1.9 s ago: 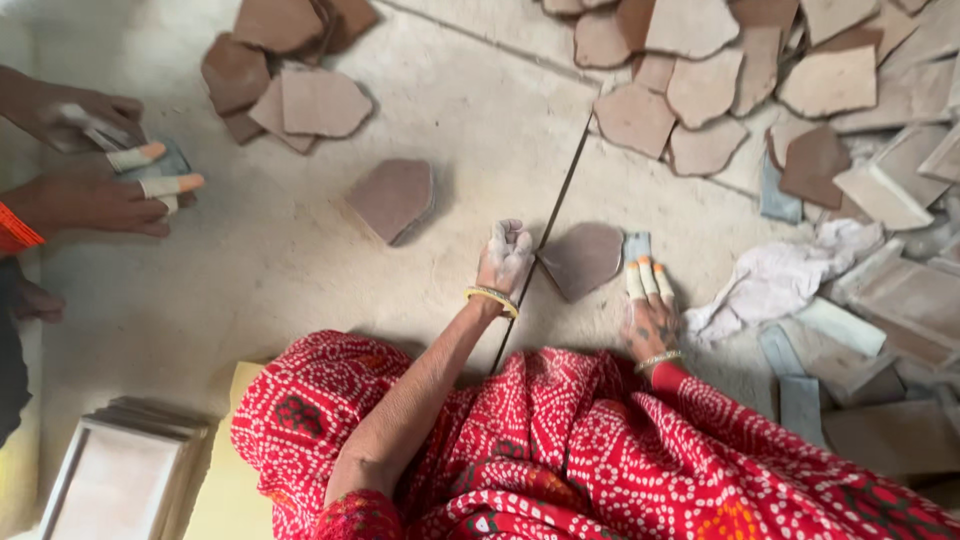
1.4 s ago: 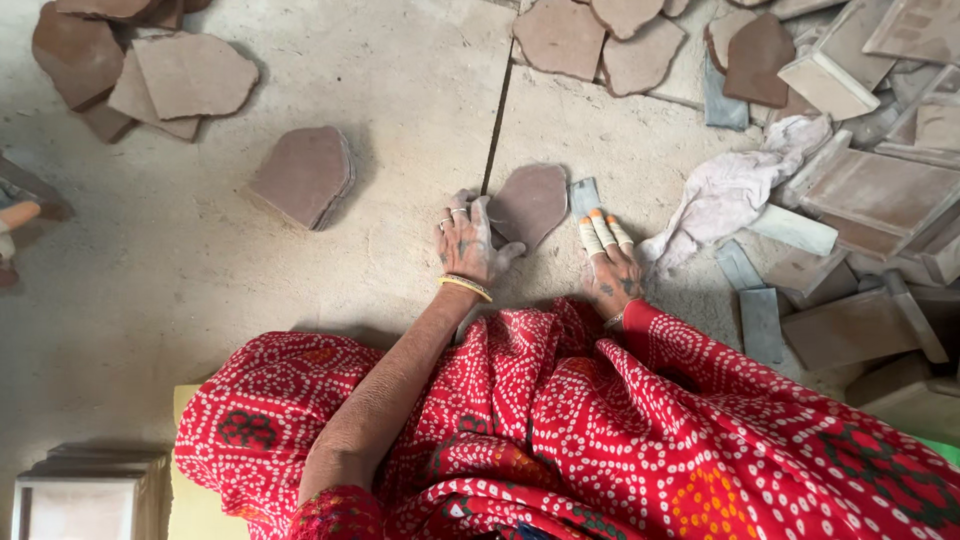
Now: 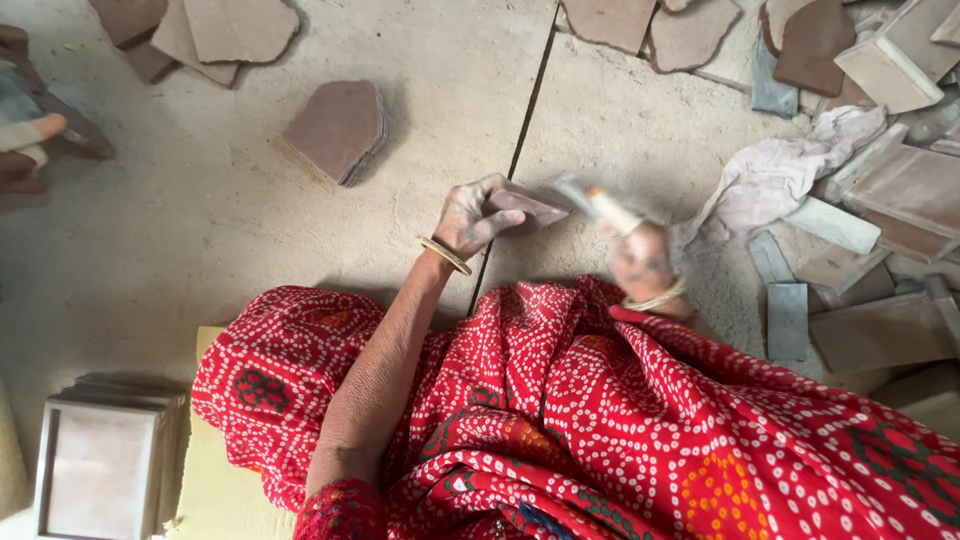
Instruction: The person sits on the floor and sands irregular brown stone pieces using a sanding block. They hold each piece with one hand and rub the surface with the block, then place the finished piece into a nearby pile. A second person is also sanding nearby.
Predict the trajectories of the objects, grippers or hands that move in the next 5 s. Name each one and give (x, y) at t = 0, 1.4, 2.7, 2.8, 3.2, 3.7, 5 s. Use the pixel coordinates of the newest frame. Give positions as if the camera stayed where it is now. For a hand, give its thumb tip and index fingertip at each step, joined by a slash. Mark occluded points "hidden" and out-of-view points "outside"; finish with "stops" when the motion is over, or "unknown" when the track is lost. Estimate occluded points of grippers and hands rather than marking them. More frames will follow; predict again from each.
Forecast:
purplish-brown flat stone piece: (526, 206) (530, 207) (532, 215) (534, 218) (535, 225) (521, 226) (511, 201)
blue-grey sanding block: (581, 197) (603, 191) (616, 215) (627, 207) (556, 218) (531, 202) (633, 245)
left hand: (523, 215)/(519, 203) (526, 217)/(518, 208) (528, 223)/(527, 213) (527, 230)/(528, 212) (537, 240)/(539, 224) (542, 242)/(544, 232) (511, 211)/(509, 193)
right hand: (613, 229)/(616, 216) (634, 238)/(628, 218) (633, 230)/(643, 216) (656, 226)/(664, 222) (579, 248)/(571, 221) (567, 241)/(540, 220) (647, 256)/(640, 234)

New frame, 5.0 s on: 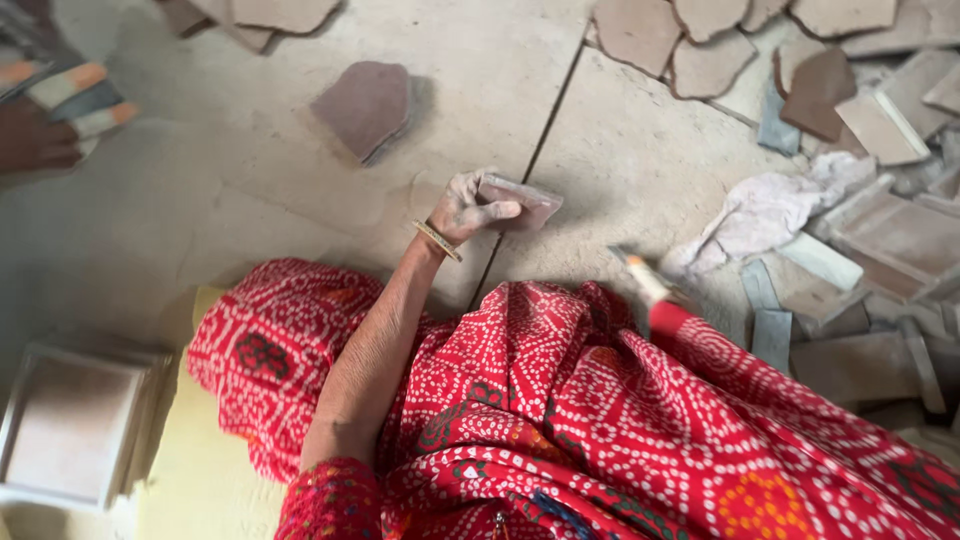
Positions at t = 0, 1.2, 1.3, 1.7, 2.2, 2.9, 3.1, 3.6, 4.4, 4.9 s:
purplish-brown flat stone piece: (519, 202) (481, 156) (492, 154) (493, 151) (468, 171) (492, 165) (467, 188) (496, 153) (502, 189) (504, 191)
blue-grey sanding block: (627, 261) (745, 256) (695, 218) (535, 150) (473, 154) (519, 150) (465, 154) (582, 105) (502, 164) (517, 165)
left hand: (517, 212)/(517, 195) (489, 160)/(482, 150) (500, 156)/(490, 147) (506, 161)/(502, 146) (506, 176)/(495, 162) (506, 184)/(505, 171) (504, 182)/(497, 160) (505, 163)/(502, 143) (520, 199)/(517, 197) (511, 206)/(502, 194)
right hand: (640, 274)/(635, 252) (798, 265)/(785, 253) (750, 237)/(737, 225) (571, 186)/(556, 168) (509, 196)/(487, 172) (544, 182)/(518, 158) (508, 195)/(482, 169) (604, 160)/(602, 136) (529, 192)/(528, 176) (530, 197)/(523, 179)

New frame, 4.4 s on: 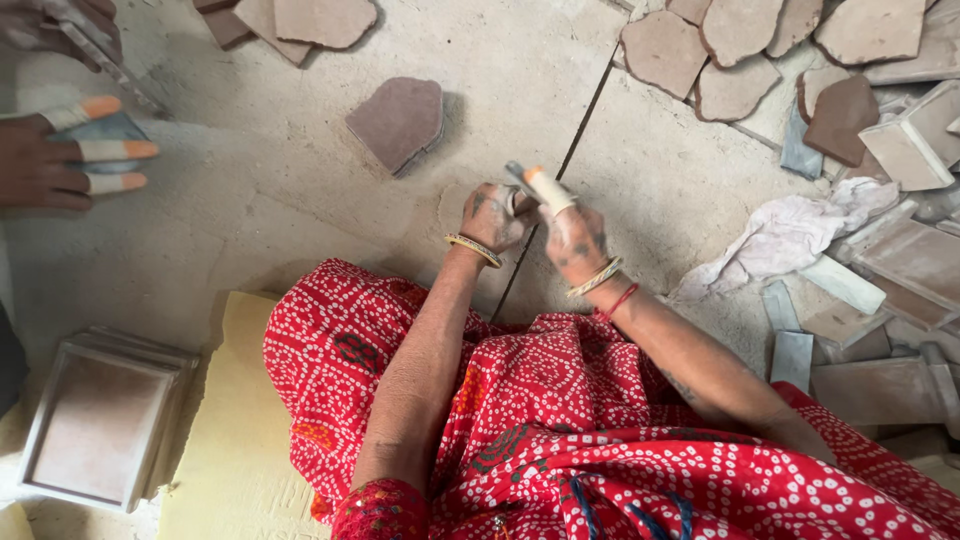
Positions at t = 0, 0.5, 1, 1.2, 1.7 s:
purplish-brown flat stone piece: (522, 202) (523, 205) (520, 202) (535, 193) (566, 175)
blue-grey sanding block: (523, 179) (538, 180) (525, 177) (539, 166) (570, 150)
left hand: (540, 213)/(537, 211) (530, 220)/(521, 208) (526, 219)/(541, 201) (541, 206)/(538, 198) (573, 196)/(568, 179)
right hand: (549, 207)/(549, 191) (550, 212)/(544, 193) (542, 216)/(541, 200) (564, 216)/(552, 195) (577, 181)/(583, 176)

